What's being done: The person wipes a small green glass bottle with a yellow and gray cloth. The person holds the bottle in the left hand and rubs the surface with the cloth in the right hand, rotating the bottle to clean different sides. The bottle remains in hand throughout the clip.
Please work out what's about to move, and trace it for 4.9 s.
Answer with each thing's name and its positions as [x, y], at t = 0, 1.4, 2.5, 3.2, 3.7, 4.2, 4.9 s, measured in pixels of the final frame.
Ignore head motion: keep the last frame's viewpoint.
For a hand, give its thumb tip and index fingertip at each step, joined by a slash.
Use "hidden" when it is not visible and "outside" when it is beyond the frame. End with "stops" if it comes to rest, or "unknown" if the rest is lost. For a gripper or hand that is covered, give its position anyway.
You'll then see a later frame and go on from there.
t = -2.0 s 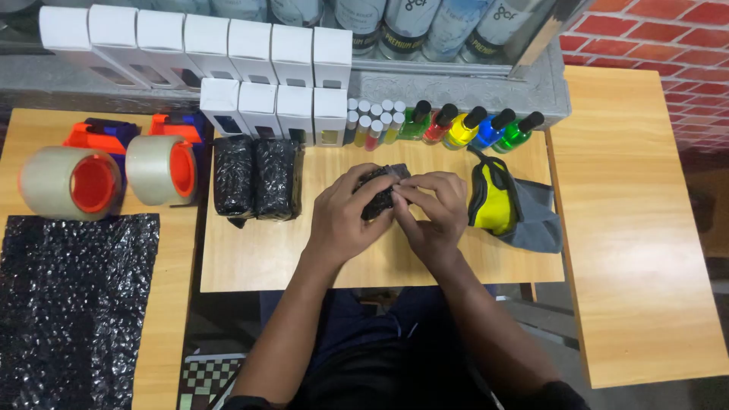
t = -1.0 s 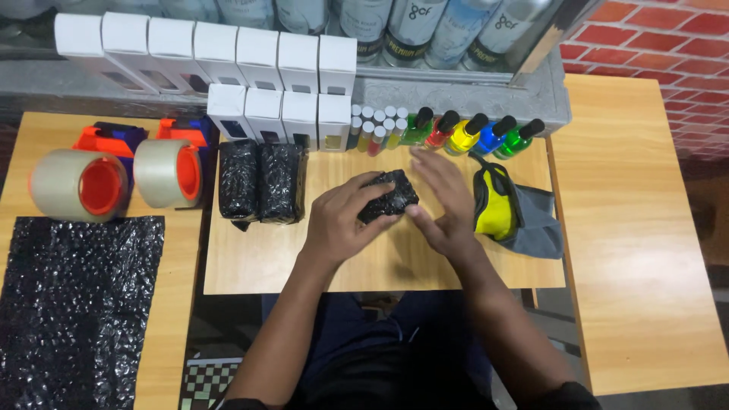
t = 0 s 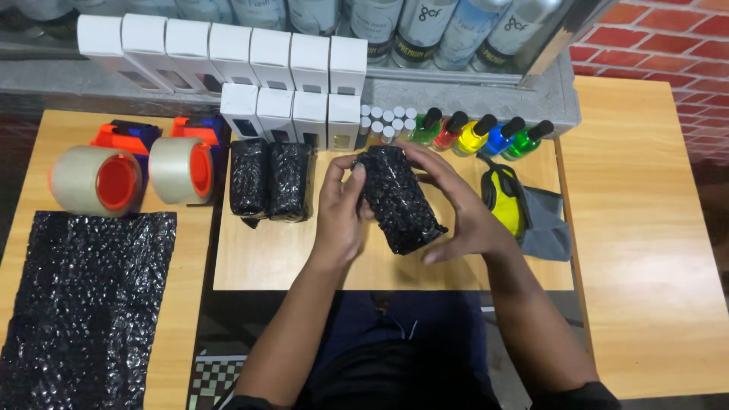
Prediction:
black bubble-wrapped package: [399, 199] [396, 182] [357, 195] [324, 179] [320, 177] [325, 185] [325, 185]
left hand: [359, 170]/[362, 161] [386, 190]/[375, 177] [340, 187]/[318, 151] [348, 187]/[336, 160] [351, 185]/[341, 163] [408, 216]/[405, 190] [429, 223]/[421, 201]
right hand: [420, 272]/[408, 146] [381, 205]/[391, 187] [364, 211]/[362, 192] [333, 195]/[334, 183] [345, 188]/[345, 198] [433, 191]/[434, 166] [525, 157]/[535, 117]

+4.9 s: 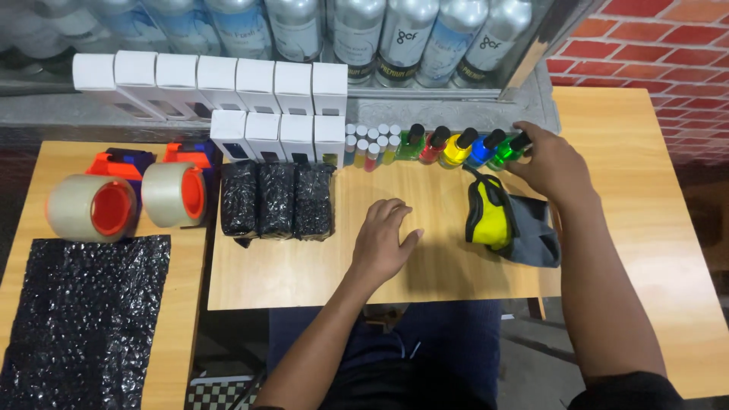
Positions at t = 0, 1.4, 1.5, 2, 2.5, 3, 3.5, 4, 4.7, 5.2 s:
small green glass bottle with black cap: [509, 151] [407, 199] [405, 199] [409, 197] [400, 196] [403, 204] [407, 212] [408, 203] [407, 194] [405, 195]
yellow and gray cloth: [509, 222] [480, 219] [468, 218] [424, 200] [411, 211] [415, 209] [430, 211] [427, 209] stops
left hand: [418, 234]/[409, 212] [425, 219]/[402, 188] [421, 217]/[402, 188] [406, 207]/[406, 184] [384, 199]/[387, 184] [383, 196]/[392, 193] [415, 218]/[406, 198] [414, 214]/[404, 194] [405, 204]/[402, 191] [401, 206]/[400, 190]
right hand: [509, 167]/[516, 128] [477, 218]/[488, 208] [478, 203]/[479, 199] [421, 204]/[425, 187] [405, 212]/[414, 186] [421, 205]/[415, 192] [443, 198]/[431, 191] [432, 198]/[424, 185] [427, 195]/[418, 188] [428, 192]/[413, 189]

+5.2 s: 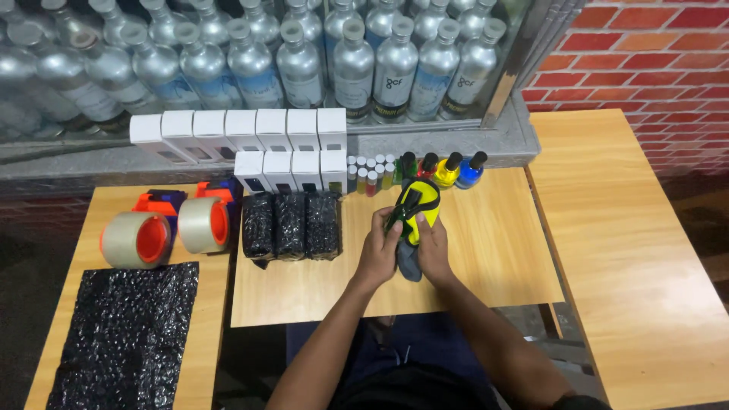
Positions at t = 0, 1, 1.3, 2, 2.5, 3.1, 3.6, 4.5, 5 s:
left hand: [398, 223]/[396, 209] [401, 221]/[396, 206] [402, 221]/[397, 206] [403, 222]/[397, 207] [388, 218]/[392, 205] [410, 227]/[394, 199] [413, 231]/[379, 202] [409, 227]/[389, 198] [399, 223]/[390, 208]
right hand: [421, 209]/[408, 207] [419, 209]/[409, 209] [419, 209]/[409, 208] [419, 207]/[410, 210] [417, 208]/[407, 216] [416, 214]/[415, 216] [435, 212]/[428, 199] [438, 212]/[428, 199] [417, 218]/[417, 209]

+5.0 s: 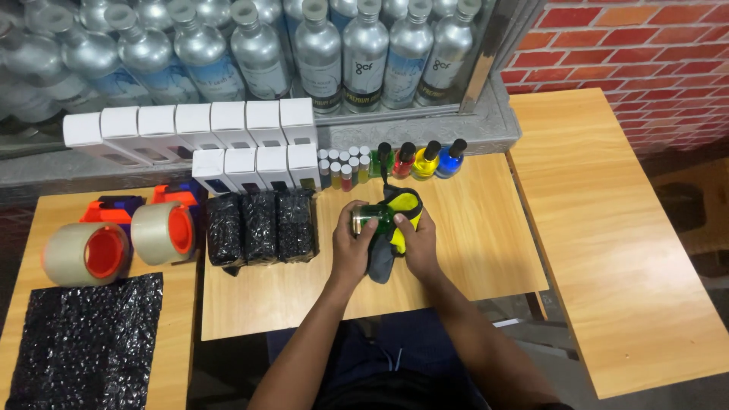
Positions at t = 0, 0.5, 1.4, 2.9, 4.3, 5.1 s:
right hand: [396, 213]/[396, 203] [430, 209]/[409, 200] [413, 213]/[402, 199] [402, 210]/[396, 201] [410, 215]/[398, 206] [412, 203]/[392, 220]

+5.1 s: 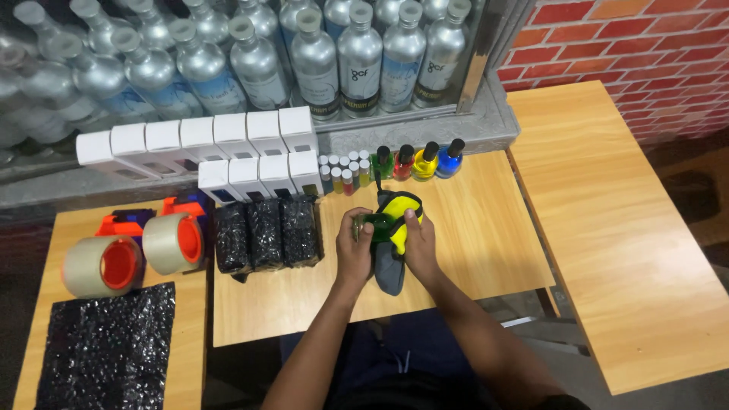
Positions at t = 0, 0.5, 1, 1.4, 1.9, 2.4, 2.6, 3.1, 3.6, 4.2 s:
small green glass bottle with black cap: [375, 228] [371, 229] [373, 226] [368, 228] [374, 225] [373, 217] [377, 214] [376, 214] [369, 214] [370, 215]
left hand: [369, 221]/[369, 212] [363, 219]/[366, 211] [367, 216]/[368, 210] [361, 216]/[363, 212] [364, 217]/[365, 206] [373, 217]/[350, 195] [377, 220]/[354, 197] [374, 217]/[356, 195] [371, 218]/[340, 194] [372, 221]/[353, 198]
right hand: [412, 203]/[394, 220] [404, 206]/[394, 229] [399, 202]/[390, 221] [394, 206]/[385, 232] [409, 202]/[389, 223] [403, 203]/[389, 210] [403, 202]/[389, 207] [401, 203]/[389, 209] [399, 207]/[389, 232] [395, 211]/[391, 231]

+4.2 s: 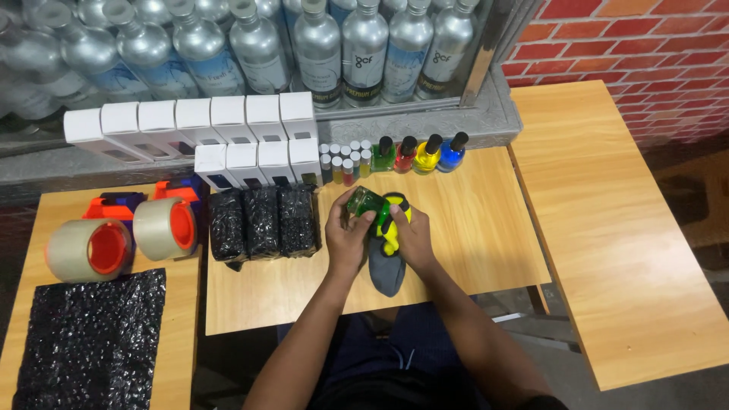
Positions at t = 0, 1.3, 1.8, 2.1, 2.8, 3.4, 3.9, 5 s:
left hand: [371, 212]/[352, 189] [369, 210]/[352, 187] [366, 207]/[350, 186] [368, 210]/[352, 185] [368, 209]/[352, 184] [370, 209]/[353, 185] [378, 215]/[358, 187] [371, 211]/[360, 209]
right hand: [395, 203]/[389, 224] [393, 204]/[389, 225] [398, 200]/[389, 221] [399, 197]/[389, 221] [402, 199]/[388, 227] [394, 198]/[389, 202] [409, 195]/[394, 208] [377, 215]/[388, 203]

